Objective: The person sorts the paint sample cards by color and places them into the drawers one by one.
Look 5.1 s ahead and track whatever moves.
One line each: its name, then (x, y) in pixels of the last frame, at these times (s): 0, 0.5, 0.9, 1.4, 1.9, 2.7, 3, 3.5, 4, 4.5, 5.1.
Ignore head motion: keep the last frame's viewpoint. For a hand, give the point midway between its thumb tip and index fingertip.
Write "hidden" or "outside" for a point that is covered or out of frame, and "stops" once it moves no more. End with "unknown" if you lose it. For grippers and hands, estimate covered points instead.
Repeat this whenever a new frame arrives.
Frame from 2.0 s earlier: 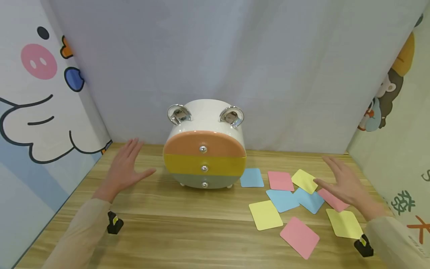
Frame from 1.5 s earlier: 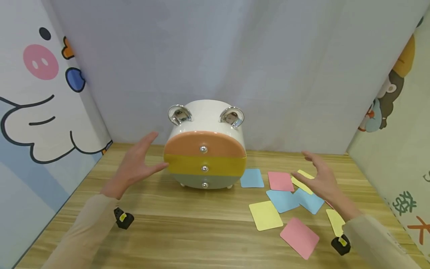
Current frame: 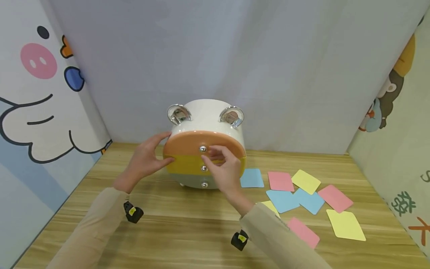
orange drawer: (204, 144) (204, 144) (203, 145) (203, 145) (203, 150) (202, 158) (203, 161) (202, 166) (201, 173) (201, 169) (202, 165)
left hand: (173, 146) (172, 146) (172, 147) (172, 147) (170, 147) (166, 135) (174, 132) stops
right hand: (203, 152) (201, 150) (199, 149) (200, 149) (200, 155) (200, 164) (200, 169) (199, 174) (198, 182) (198, 177) (199, 174)

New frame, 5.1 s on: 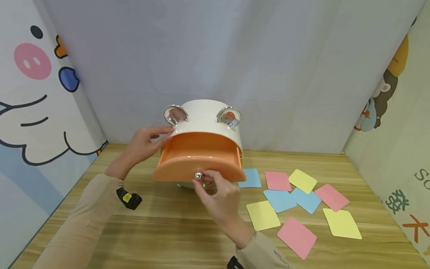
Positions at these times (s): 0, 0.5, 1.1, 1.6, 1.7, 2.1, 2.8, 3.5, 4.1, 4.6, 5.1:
yellow paint sample card: (263, 215) (263, 215) (263, 215) (262, 215) (261, 215) (261, 215) (263, 218) (274, 180) (243, 139) (213, 144) (197, 149)
right hand: (196, 175) (209, 178) (252, 193) (255, 211) (255, 211) (254, 211) (260, 202) (273, 167) (249, 128) (220, 133) (205, 142)

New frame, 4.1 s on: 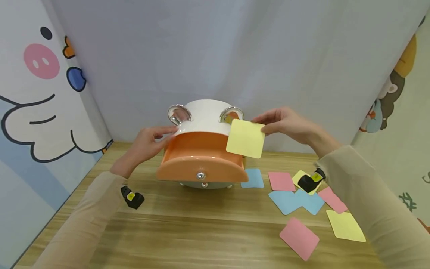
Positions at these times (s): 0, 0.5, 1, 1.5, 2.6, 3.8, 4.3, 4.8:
yellow paint sample card: (246, 139) (216, 143) (199, 148) (195, 151) (190, 155) stops
yellow paint sample card: (346, 226) (346, 226) (346, 226) (346, 226) (346, 226) (343, 229) (341, 232) (319, 201)
right hand: (252, 128) (223, 133) (208, 142) (206, 143) (308, 167) (334, 221) (335, 219) unknown

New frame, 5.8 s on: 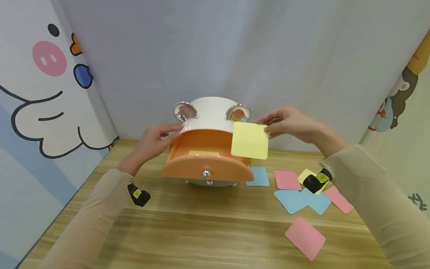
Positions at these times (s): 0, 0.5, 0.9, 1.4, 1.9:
yellow paint sample card: (250, 140) (223, 146) (216, 149) (216, 150) (216, 154)
right hand: (255, 130) (230, 136) (223, 143) (224, 141) (263, 130)

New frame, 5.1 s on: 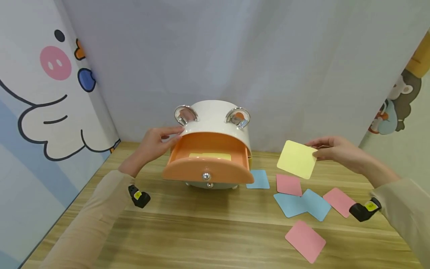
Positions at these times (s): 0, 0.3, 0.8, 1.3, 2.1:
yellow paint sample card: (297, 159) (276, 152) (241, 149) (228, 149) (227, 155)
right hand: (301, 149) (279, 141) (245, 136) (234, 138) (232, 148)

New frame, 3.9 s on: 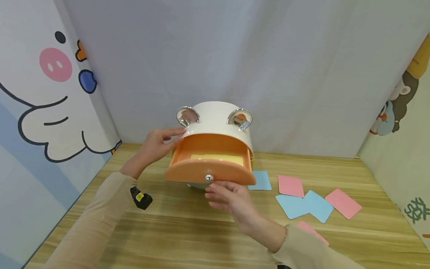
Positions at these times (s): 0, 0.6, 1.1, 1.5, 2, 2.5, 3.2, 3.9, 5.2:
orange drawer: (210, 169) (209, 166) (209, 159) (210, 153) (212, 147) stops
yellow drawer: hidden hidden (202, 170) (202, 170) (202, 170) (202, 170) (211, 167) (211, 166) (209, 179)
right hand: (208, 183) (207, 176) (207, 167) (207, 160) (209, 152) (211, 164) (211, 168) (210, 167) (209, 182)

